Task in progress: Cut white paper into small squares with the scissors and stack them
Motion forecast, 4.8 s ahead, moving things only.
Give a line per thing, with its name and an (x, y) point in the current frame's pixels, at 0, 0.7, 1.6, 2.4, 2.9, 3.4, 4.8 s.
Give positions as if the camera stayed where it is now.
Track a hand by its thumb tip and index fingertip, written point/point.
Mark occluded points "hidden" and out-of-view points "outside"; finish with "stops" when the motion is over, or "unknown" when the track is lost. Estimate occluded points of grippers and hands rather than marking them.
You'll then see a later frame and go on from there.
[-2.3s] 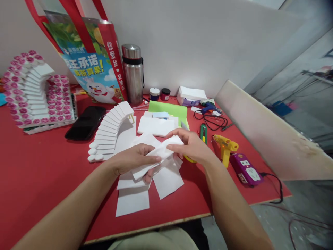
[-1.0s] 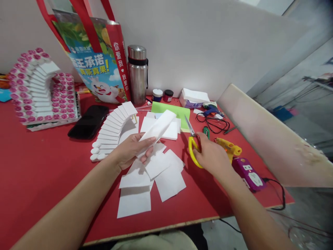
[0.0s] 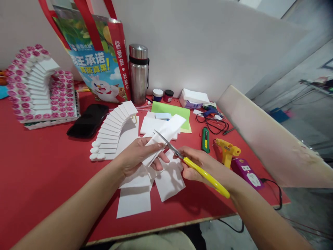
yellow and red scissors: (185, 160) (187, 159) (195, 153) (191, 157) stops
white tissue sheet: (163, 140) (162, 142) (154, 142) (155, 171) stops
white tissue sheet: hidden hidden hidden (161, 126) (160, 126) (166, 122) (157, 133)
left hand: (166, 143)/(164, 149) (168, 145)/(167, 151) (159, 140)/(161, 136) (159, 143)/(164, 138) (156, 140)/(158, 141) (153, 135)/(157, 133) (150, 133)/(150, 118)
right hand: (180, 175)/(176, 163) (178, 167)/(181, 168) (192, 152)/(196, 154) (177, 132)/(176, 126) (173, 133)/(173, 136) (189, 123)/(187, 126) (168, 136)/(172, 116)

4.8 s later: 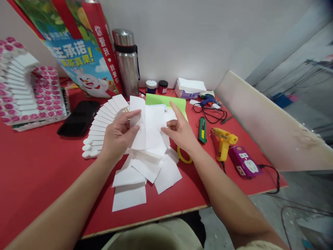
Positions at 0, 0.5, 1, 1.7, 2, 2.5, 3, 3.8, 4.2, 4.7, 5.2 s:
white tissue sheet: (149, 126) (150, 116) (152, 116) (155, 124) (156, 131) (153, 133) (156, 130) (162, 134) (152, 156) (154, 147) (158, 136)
right hand: (161, 129)/(165, 108) (168, 121)/(167, 116) (170, 120)/(168, 114) (174, 118)/(174, 120) (175, 118)/(170, 116) (165, 127)/(169, 125) (167, 127)/(167, 118) (181, 122)/(181, 128) (170, 139)/(168, 146) (170, 120)/(164, 119) (180, 123)/(182, 121)

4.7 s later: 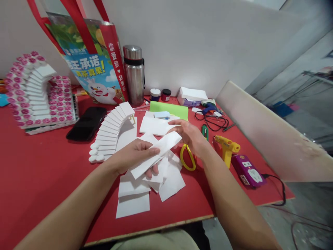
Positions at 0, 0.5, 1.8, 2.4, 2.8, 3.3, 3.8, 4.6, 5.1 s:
yellow and red scissors: (187, 151) (187, 151) (181, 159) (178, 158) (179, 159) (187, 161) (191, 142) (188, 144) (188, 144)
white tissue sheet: (157, 153) (161, 142) (155, 136) (154, 140) (154, 141) (146, 152) (154, 160) stops
stack of white tissues: (157, 126) (157, 126) (157, 126) (157, 126) (157, 126) (157, 126) (157, 126) (152, 122) (166, 95)
left hand: (162, 149)/(158, 163) (159, 153)/(157, 156) (160, 142)/(164, 146) (161, 144)/(165, 149) (159, 145)/(164, 149) (157, 146)/(162, 156) unknown
right hand: (175, 127)/(168, 126) (184, 130)/(185, 129) (183, 181)/(175, 161) (176, 173)/(172, 162) (174, 171)/(174, 164) (180, 169)/(181, 163) (194, 145)/(196, 147) (166, 129)/(164, 127) (179, 109)/(178, 105)

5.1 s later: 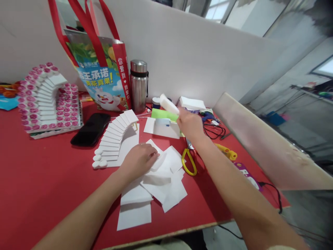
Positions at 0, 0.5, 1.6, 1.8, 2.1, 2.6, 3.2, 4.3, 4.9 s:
white tissue sheet: hidden (160, 121) (164, 115) (172, 104) (170, 136) (160, 147) (164, 149) (168, 158) (162, 149)
stack of white tissues: (170, 106) (160, 123) (164, 125) stops
left hand: (157, 154)/(157, 158) (157, 153)/(157, 159) (156, 149)/(158, 153) (158, 145)/(157, 138) (149, 133)/(153, 129) (155, 142)/(153, 137) (154, 143)/(153, 139) unknown
right hand: (180, 118)/(179, 115) (166, 124)/(168, 120) (177, 111)/(174, 113) (182, 109)/(182, 110) (174, 139)/(178, 139) (180, 139)/(180, 130) (178, 146)/(176, 141) (191, 145)/(185, 149) (178, 144)/(180, 140)

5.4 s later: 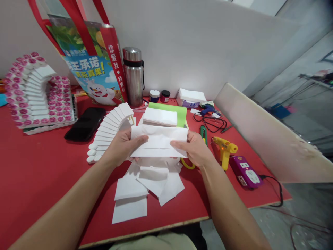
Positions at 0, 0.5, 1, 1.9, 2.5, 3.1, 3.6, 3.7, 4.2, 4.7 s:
yellow and red scissors: (188, 162) (188, 162) (188, 162) (188, 162) (188, 162) (188, 144) (196, 142) (198, 146) (180, 164) (177, 165)
white tissue sheet: (159, 142) (161, 143) (162, 145) (156, 159) (154, 155) (150, 141) (149, 136) (148, 135) (156, 144) (156, 146)
left hand: (149, 136)/(148, 136) (150, 137)/(152, 136) (149, 142)/(150, 138) (151, 146)/(150, 151) (160, 155)/(153, 166) (155, 147)/(151, 153) (152, 142)/(150, 147) (153, 141)/(151, 146) (161, 148)/(162, 152) (162, 151)/(161, 156)
right hand: (171, 144)/(170, 135) (174, 141)/(172, 141) (181, 138)/(177, 137) (182, 151)/(179, 156) (173, 136)/(169, 133) (188, 148)/(191, 144) (191, 154)/(192, 141) (192, 159)/(192, 145) (178, 184)/(176, 165) (175, 178)/(174, 168)

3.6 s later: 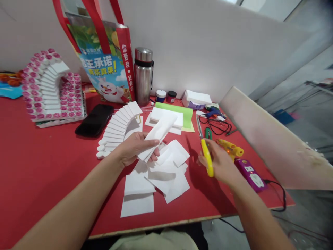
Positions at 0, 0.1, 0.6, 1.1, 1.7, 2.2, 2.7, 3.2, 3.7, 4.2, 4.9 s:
yellow and red scissors: (203, 144) (207, 148) (190, 165) (189, 165) (191, 166) (198, 152) stops
white tissue sheet: (158, 136) (157, 135) (165, 144) (165, 146) (163, 148) (152, 145) (162, 147) stops
white tissue sheet: hidden hidden hidden hidden hidden hidden (167, 117) (163, 116) (163, 116) (162, 114) (167, 97)
left hand: (161, 142)/(158, 147) (162, 141)/(159, 145) (170, 148)/(170, 152) (171, 151)/(169, 156) (171, 153)/(168, 159) (154, 126)/(164, 133) unknown
right hand: (197, 155)/(198, 143) (200, 160)/(199, 147) (187, 183)/(184, 165) (185, 178)/(182, 168) (183, 177)/(184, 168) (192, 155)/(196, 152) (197, 145)/(199, 147) (170, 121)/(173, 118) (175, 118)/(173, 118) (170, 116)/(169, 117) (184, 101)/(182, 101)

